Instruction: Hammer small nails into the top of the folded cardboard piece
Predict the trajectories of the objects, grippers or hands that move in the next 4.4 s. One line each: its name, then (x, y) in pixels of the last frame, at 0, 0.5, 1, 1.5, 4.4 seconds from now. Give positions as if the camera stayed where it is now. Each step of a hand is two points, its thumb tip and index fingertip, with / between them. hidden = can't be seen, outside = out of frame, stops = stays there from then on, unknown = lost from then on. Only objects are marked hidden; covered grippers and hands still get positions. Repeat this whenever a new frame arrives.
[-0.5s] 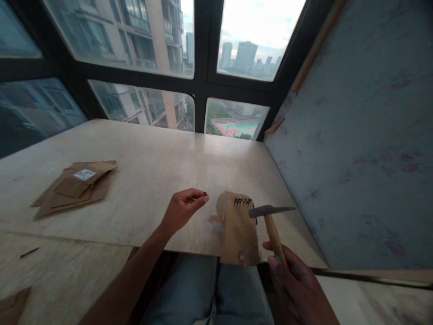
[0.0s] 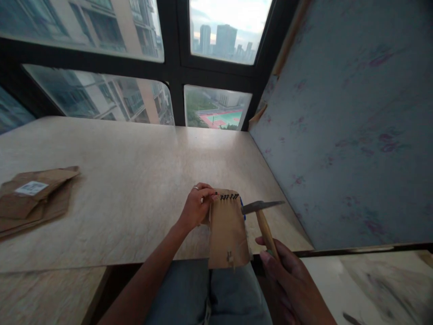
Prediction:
hammer with wooden handle: (267, 233) (262, 228) (246, 205) (239, 206) (254, 224)
left hand: (214, 195)/(218, 196) (214, 195)/(219, 197) (212, 196)/(220, 198) (212, 198)/(221, 200) (54, 238)/(61, 244)
right hand: (260, 248)/(255, 242) (256, 240)/(251, 236) (242, 221)/(236, 215) (241, 220)/(235, 220) (250, 247)/(243, 236)

